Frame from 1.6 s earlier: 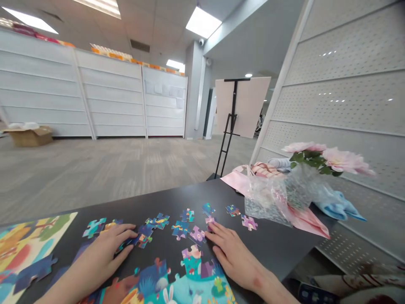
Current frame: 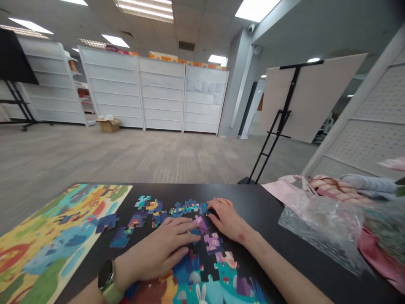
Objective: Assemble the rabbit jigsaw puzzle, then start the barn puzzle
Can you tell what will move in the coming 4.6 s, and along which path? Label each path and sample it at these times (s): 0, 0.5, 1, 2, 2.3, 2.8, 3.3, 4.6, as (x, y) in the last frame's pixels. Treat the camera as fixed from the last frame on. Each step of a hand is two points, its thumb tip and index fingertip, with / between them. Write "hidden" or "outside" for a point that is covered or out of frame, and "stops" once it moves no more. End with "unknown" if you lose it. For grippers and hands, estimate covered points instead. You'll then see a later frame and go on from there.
teal and blue puzzle piece with green patch: (204, 208) (214, 212) (210, 238) (209, 223) stops
purple puzzle piece with white spots: (213, 243) (213, 243) (189, 230) stops
blue puzzle piece with yellow marks: hidden hidden hidden (169, 239) (166, 234) (175, 232) (180, 234) (160, 223)
left hand: (186, 249)/(204, 243) (206, 270)/(219, 246) (183, 239)/(191, 238) (167, 249)/(174, 233) (168, 241)/(167, 225) (175, 224)/(168, 224) (176, 225)/(173, 225) (157, 216)/(160, 221)
right hand: (211, 215)/(206, 211) (218, 209)/(208, 205) (213, 232)/(216, 232) (218, 222)/(212, 223) (219, 227)/(212, 232) (222, 232)/(214, 241) (222, 230)/(215, 238) (233, 223)/(232, 213)

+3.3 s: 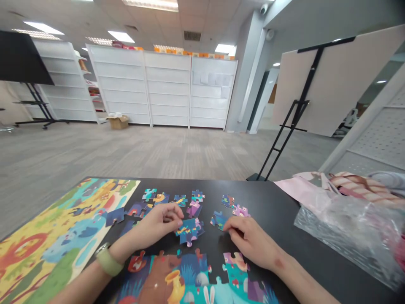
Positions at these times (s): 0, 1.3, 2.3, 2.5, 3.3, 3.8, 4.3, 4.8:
blue puzzle piece with yellow marks: (188, 231) (168, 218) (150, 200) hidden hidden hidden hidden hidden
left hand: (183, 222)/(181, 221) (165, 212)/(167, 216) (153, 202)/(157, 205) (132, 189)/(138, 193) (163, 233)/(174, 220) (141, 197)/(144, 188) (131, 197)/(135, 191) (125, 197)/(130, 194)
right hand: (232, 229)/(224, 236) (243, 221)/(243, 210) (238, 213)/(234, 209) (238, 212)/(236, 213) stops

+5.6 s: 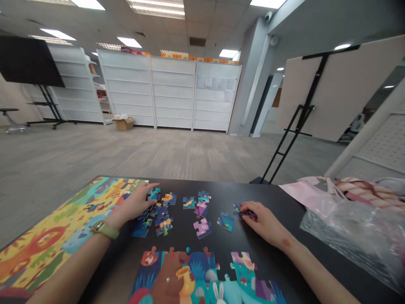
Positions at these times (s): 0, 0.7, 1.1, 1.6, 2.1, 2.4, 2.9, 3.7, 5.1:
teal and blue puzzle piece with green patch: (226, 221) (226, 221) (226, 221) (226, 221) (226, 221) (230, 222) (239, 225) (242, 232) (242, 232)
purple puzzle piece with white spots: (202, 228) (202, 228) (202, 228) (202, 228) (202, 228) (202, 228) (202, 228) (202, 228) (223, 233)
pink puzzle piece: (249, 214) (257, 218) stops
turquoise puzzle piece: (154, 194) (229, 260) (228, 264) (229, 264) (230, 261) stops
left hand: (155, 196)/(159, 184) (212, 244)/(202, 253) (206, 270)/(216, 269) (207, 270)/(217, 283) (209, 271)/(223, 282) (199, 250)/(212, 260) (199, 244)/(210, 256) (193, 228)/(200, 220) (182, 213)/(190, 208)
right hand: (244, 214)/(240, 215) (225, 247)/(221, 245) (228, 253)/(218, 251) (227, 248)/(220, 249) (248, 222)/(232, 219) (238, 230)/(234, 220) (250, 227)/(243, 220) (248, 212)/(242, 215) (227, 227)/(220, 219)

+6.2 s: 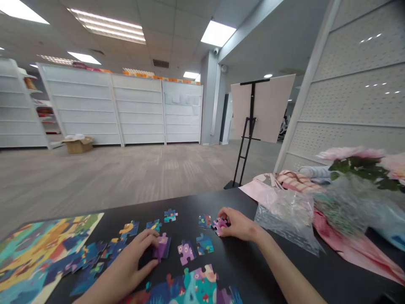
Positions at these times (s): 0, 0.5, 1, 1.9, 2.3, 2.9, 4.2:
purple puzzle piece with white spots: (186, 253) (186, 253) (186, 253) (186, 253) (186, 253) (186, 253) (166, 241)
pink puzzle piece: (221, 225) (214, 221) (211, 222) (211, 223) (211, 223) (211, 223) (195, 238)
dark purple puzzle piece: (162, 247) (162, 247) (163, 249) (219, 272) (217, 270) (217, 267) (207, 266)
left hand: (153, 260)/(158, 252) (157, 258)/(160, 244) (160, 259)/(160, 243) outside/(181, 271) outside/(180, 274) outside/(180, 278) (161, 287)/(175, 254)
right hand: (222, 236)/(220, 221) (215, 229)/(213, 218) (210, 220)/(210, 215) (223, 280)/(224, 265) (223, 275)/(224, 263) (226, 275)/(222, 260) (197, 231)/(204, 232)

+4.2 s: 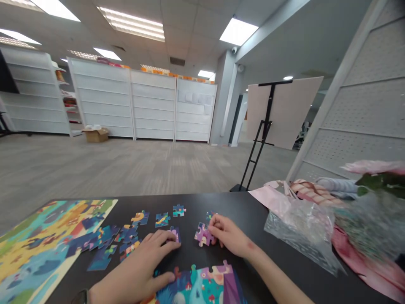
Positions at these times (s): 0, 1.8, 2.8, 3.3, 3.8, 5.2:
teal and blue puzzle piece with green patch: (212, 242) (212, 242) (213, 228) (228, 224) (228, 224) (227, 220)
purple puzzle piece with white spots: (175, 234) (206, 246) stops
pink puzzle piece: (204, 235) (225, 257) (219, 242) stops
multicolored striped puzzle piece: (130, 249) (130, 249) (130, 249) (132, 247) (152, 235) (181, 248)
left hand: (168, 277)/(183, 248) outside/(200, 299) (191, 297)/(202, 284) (132, 250)/(135, 240) (153, 241)/(159, 227) (120, 245)/(132, 230)
right hand: (206, 228)/(212, 231) (226, 247)/(221, 243) (221, 229)/(215, 231) (236, 220)/(229, 225) (233, 222)/(229, 226) (229, 221)/(228, 225)

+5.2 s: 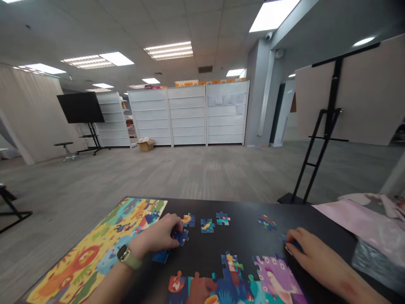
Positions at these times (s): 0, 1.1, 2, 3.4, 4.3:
navy puzzle piece with orange marks: (181, 236) (196, 260) (198, 264) (197, 265) (201, 260)
left hand: (174, 245)/(182, 233) (197, 258)/(197, 247) (196, 271)/(199, 261) (190, 277)/(207, 269) (191, 260)/(207, 254)

